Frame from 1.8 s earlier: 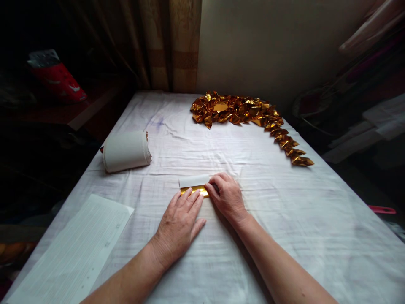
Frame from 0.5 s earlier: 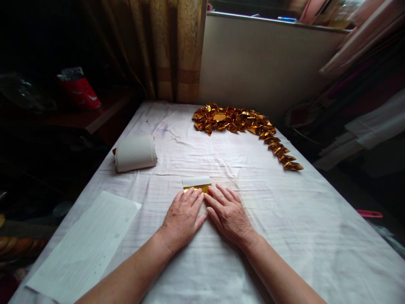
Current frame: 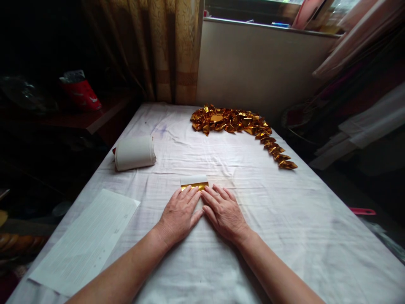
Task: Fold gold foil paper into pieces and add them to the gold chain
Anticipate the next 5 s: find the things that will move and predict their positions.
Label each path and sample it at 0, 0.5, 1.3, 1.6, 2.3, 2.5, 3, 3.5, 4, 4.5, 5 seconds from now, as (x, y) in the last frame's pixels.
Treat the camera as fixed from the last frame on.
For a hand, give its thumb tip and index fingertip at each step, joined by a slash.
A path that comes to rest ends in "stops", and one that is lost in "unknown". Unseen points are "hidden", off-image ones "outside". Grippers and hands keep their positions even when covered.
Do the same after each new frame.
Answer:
left hand: (202, 211)/(202, 193) (189, 215)/(189, 197) (187, 213)/(186, 197) (182, 208)/(181, 198) (186, 208)/(190, 198) (186, 208)/(191, 198) (184, 200)/(186, 197) (186, 197)/(186, 197) (184, 197)/(185, 197) (185, 193)/(182, 195) (185, 191)/(181, 195)
right hand: (205, 206)/(202, 193) (205, 205)/(201, 193) (205, 206)/(204, 192) (205, 206)/(203, 191) (212, 203)/(210, 188) (209, 202)/(202, 191) (196, 200)/(191, 192) (191, 197)/(188, 196) (192, 194)/(190, 194) (194, 191)/(195, 195) (194, 191)/(195, 194)

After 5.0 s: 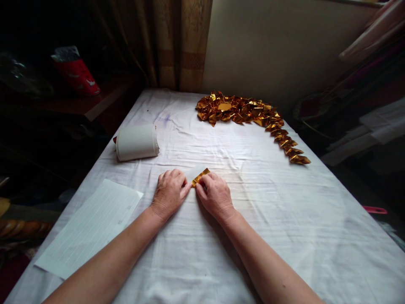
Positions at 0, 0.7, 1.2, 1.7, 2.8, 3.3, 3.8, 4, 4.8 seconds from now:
left hand: (190, 183)/(185, 187) (188, 183)/(186, 184) (184, 184)/(186, 183) (189, 183)/(189, 181) (193, 180)/(192, 182) (184, 180)/(186, 178) (189, 188)/(187, 184) stops
right hand: (198, 183)/(199, 186) (194, 183)/(198, 185) (201, 185)/(199, 187) (201, 183)/(199, 186) (208, 187)/(198, 175) (201, 188)/(197, 179) (199, 190)/(197, 190) (201, 189)/(198, 188) (201, 181)/(203, 186)

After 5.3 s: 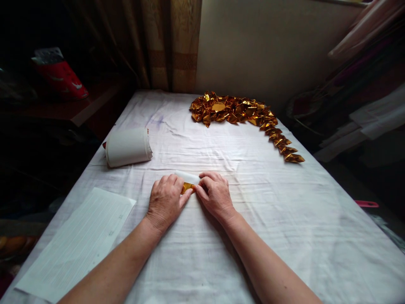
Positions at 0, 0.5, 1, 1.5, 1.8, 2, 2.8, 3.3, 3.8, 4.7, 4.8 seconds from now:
left hand: (190, 190)/(181, 189) (190, 190)/(182, 187) (189, 190)/(181, 188) (183, 189)/(180, 189) (177, 191)/(181, 185) (180, 191)/(182, 186) (183, 194)/(182, 191) (180, 189)/(180, 190) (180, 187)/(179, 182) (177, 188)/(182, 185) (176, 189)/(181, 186)
right hand: (196, 185)/(198, 189) (196, 184)/(199, 187) (201, 182)/(199, 183) (193, 195)/(190, 190) (191, 197)/(190, 189) (190, 197)/(191, 189) (194, 189)/(193, 190) (194, 185)/(195, 189) (197, 182)/(196, 183) (195, 197)/(195, 179) (194, 197)/(195, 179)

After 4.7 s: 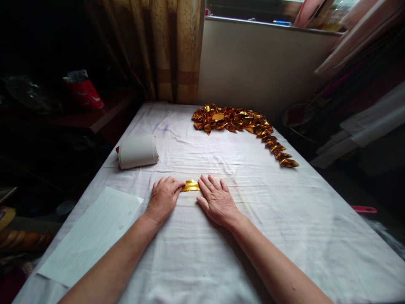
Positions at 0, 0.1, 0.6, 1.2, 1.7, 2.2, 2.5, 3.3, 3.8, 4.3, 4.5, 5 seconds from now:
small sheet of gold foil paper with white backing: (191, 186) (191, 186) (196, 187) (192, 186) (190, 186) (191, 186) (190, 187) (195, 183) (200, 178) (195, 179) stops
left hand: (181, 188)/(185, 186) (180, 189)/(185, 187) (194, 197)/(196, 182) (185, 199)/(187, 183) (185, 199)/(187, 182) (182, 201)/(184, 186) (174, 208)/(177, 194) (191, 186)/(192, 181) (191, 181)/(197, 177) (195, 188)/(199, 187) (192, 185)/(196, 185) (186, 183)/(192, 184)

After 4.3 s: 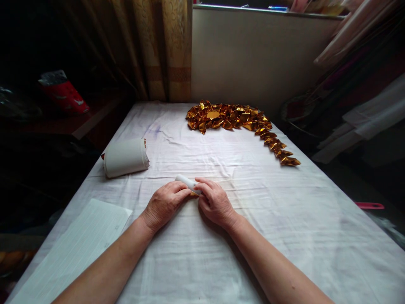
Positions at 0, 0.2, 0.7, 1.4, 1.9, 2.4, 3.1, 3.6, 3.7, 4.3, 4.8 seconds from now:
left hand: (189, 196)/(193, 193) (184, 193)/(189, 192) (178, 191)/(184, 192) (186, 200)/(185, 198) (187, 199)/(185, 198) (188, 200)/(185, 198) (186, 200)/(184, 198) (180, 200)/(187, 189) (179, 198)/(187, 188) (177, 192)/(178, 195) (184, 198)/(180, 197)
right hand: (203, 197)/(193, 191) (208, 195)/(193, 187) (197, 193)/(189, 190) (193, 201)/(191, 201) (190, 195)/(191, 196) (190, 196)/(190, 195) (197, 183)/(192, 180) (192, 180)/(191, 177) (194, 181)/(192, 177) (206, 192)/(192, 185) (203, 186)/(194, 184)

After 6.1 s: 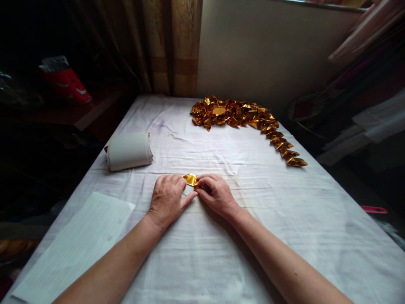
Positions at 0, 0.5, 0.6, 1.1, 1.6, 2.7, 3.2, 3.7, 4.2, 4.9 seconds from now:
left hand: (194, 192)/(186, 188) (196, 196)/(186, 188) (195, 196)/(186, 188) (195, 195)/(186, 188) (194, 192)/(186, 187) (194, 192)/(186, 187) (191, 191)/(186, 190) (180, 191)/(185, 186) (182, 193)/(185, 188) (184, 188)/(185, 185)
right hand: (198, 189)/(197, 188) (199, 195)/(196, 194) (199, 195)/(196, 196) (197, 190)/(200, 191) (199, 189)/(199, 189) (197, 188)/(198, 187) (199, 188)/(195, 189) (193, 198)/(193, 191) (191, 196)/(194, 189) (197, 186)/(195, 187)

